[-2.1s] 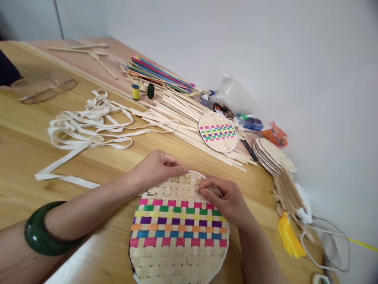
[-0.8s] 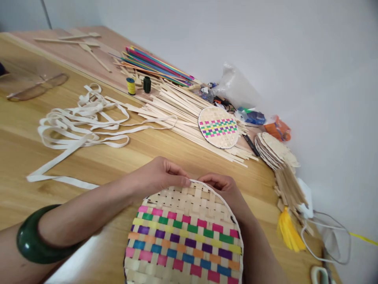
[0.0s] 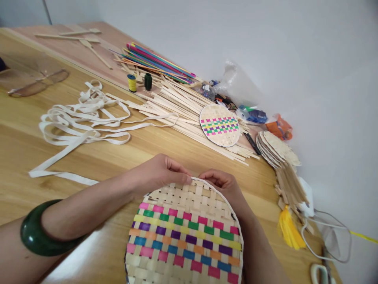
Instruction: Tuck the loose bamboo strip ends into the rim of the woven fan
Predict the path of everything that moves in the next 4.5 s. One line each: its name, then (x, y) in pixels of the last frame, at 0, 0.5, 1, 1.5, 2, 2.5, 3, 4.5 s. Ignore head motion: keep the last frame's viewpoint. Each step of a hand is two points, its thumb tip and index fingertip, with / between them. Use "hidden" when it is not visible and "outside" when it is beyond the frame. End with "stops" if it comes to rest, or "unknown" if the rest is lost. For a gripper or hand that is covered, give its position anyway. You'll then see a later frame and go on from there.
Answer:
round woven bamboo fan with colorful stripes: (184, 241) (187, 241) (190, 247) (193, 247) (192, 247) (182, 239) (180, 234) (173, 245)
left hand: (195, 183)/(191, 184) (196, 182)/(194, 183) (197, 187)/(194, 187) (198, 185)/(194, 185) (197, 191)/(194, 191) (197, 186)/(194, 189) (191, 178)/(187, 183) (189, 188)/(185, 195)
right hand: (198, 184)/(198, 182) (199, 186)/(194, 183) (196, 189)/(195, 186) (198, 190)/(198, 185) (200, 187)/(196, 175) (198, 184)/(192, 185) (279, 220)/(270, 218) (198, 189)/(195, 200)

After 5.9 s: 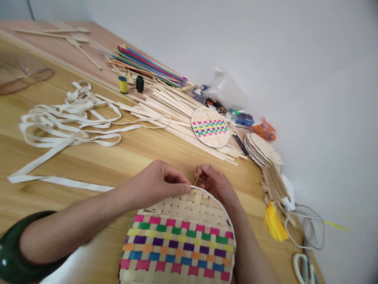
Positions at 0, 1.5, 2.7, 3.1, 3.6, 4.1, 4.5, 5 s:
round woven bamboo fan with colorful stripes: (178, 246) (175, 228) (171, 229) (176, 232) (177, 238) (176, 241) (183, 248) (177, 246)
left hand: (194, 190)/(191, 194) (188, 165)/(185, 175) (184, 174)/(180, 177) (188, 174)/(184, 179) (187, 181)/(185, 182) (188, 183)/(184, 184) (192, 187)/(189, 186) (190, 190)/(187, 188)
right hand: (202, 166)/(202, 171) (195, 182)/(193, 184) (191, 183)/(189, 185) (207, 166)/(204, 165) (193, 181)/(189, 181) (193, 183)/(188, 185) (193, 183)/(190, 187) (191, 188)/(193, 187)

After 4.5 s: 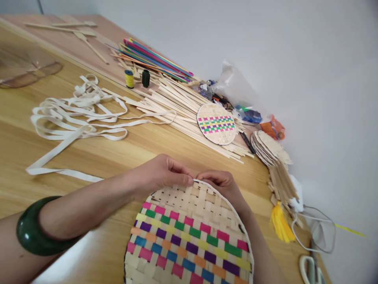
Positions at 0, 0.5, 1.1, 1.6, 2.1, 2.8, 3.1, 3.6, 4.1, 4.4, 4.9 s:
round woven bamboo fan with colorful stripes: (188, 244) (183, 242) (182, 234) (174, 230) (175, 227) (173, 229) (172, 230) (167, 238) (169, 235) (181, 235) (180, 239)
sewing needle with yellow thread: hidden hidden hidden (206, 179) (210, 176) (194, 175) (193, 177) hidden hidden hidden hidden
left hand: (198, 183)/(195, 183) (196, 187)/(193, 185) (194, 182)/(191, 182) (192, 179)/(188, 182) (190, 177)/(187, 181) (190, 176)/(188, 181) (190, 176)/(187, 183) (187, 181)/(186, 189) (188, 179)/(187, 187) (199, 181)/(194, 189) (201, 186)/(197, 193)
right hand: (199, 180)/(196, 184) (197, 184)/(199, 184) (204, 174)/(200, 176) (212, 177)/(207, 177) (217, 182)/(211, 181) (202, 181)/(194, 183) (202, 182)/(194, 184) (198, 186)/(194, 198) (196, 181)/(196, 192) (214, 168)/(209, 177) (202, 177)/(200, 181)

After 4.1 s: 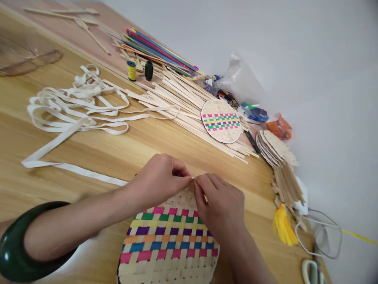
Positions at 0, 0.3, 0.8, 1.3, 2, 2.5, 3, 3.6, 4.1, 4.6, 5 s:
round woven bamboo fan with colorful stripes: (170, 236) (183, 238) (181, 241) (193, 236) (184, 220) (182, 220) (181, 215) (180, 215) (176, 216) (173, 216) (179, 226)
left hand: (191, 178)/(190, 186) (203, 181)/(198, 189) (205, 186)/(200, 193) (205, 180)/(199, 183) (199, 165)/(192, 168) (197, 159)/(191, 165) (192, 153)/(190, 160) (192, 158)/(187, 164) (191, 163)/(184, 166) (189, 161)/(184, 167) (197, 169)/(189, 176)
right hand: (199, 180)/(199, 192) (219, 167)/(213, 177) (207, 176)/(204, 181) (224, 156)/(221, 163) (219, 168)/(216, 169) (203, 173)/(198, 177) (204, 170)/(200, 173) (202, 171)/(197, 173) (199, 172)/(195, 173) (202, 171)/(199, 173) (213, 166)/(208, 164)

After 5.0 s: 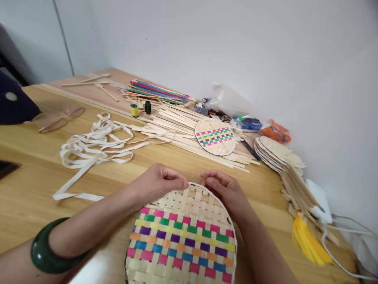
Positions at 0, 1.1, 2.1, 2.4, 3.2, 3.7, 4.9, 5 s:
round woven bamboo fan with colorful stripes: (181, 242) (181, 237) (180, 234) (180, 236) (179, 233) (181, 237) (194, 251) (198, 250)
left hand: (192, 184)/(187, 192) (187, 172)/(189, 177) (187, 171)/(186, 181) (186, 179)/(182, 186) (189, 181)/(187, 186) (191, 185)/(190, 189) (196, 191)/(196, 193) (195, 190)/(195, 193)
right hand: (207, 179)/(203, 178) (199, 193)/(197, 199) (199, 190)/(196, 197) (198, 191)/(195, 198) (197, 191)/(194, 197) (232, 165)/(229, 167) (199, 193)/(197, 195) (199, 194)/(196, 192)

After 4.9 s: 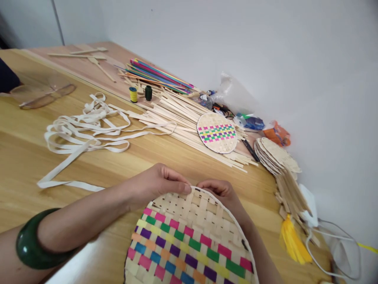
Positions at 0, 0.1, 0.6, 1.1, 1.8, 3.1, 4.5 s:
round woven bamboo fan with colorful stripes: (189, 252) (194, 253) (188, 254) (185, 250) (173, 249) (172, 240) (176, 259)
left hand: (195, 191)/(194, 193) (195, 190)/(193, 192) (195, 191)/(191, 193) (195, 188)/(191, 192) (191, 194)/(189, 199) (186, 185)/(185, 192) (199, 200)/(195, 207)

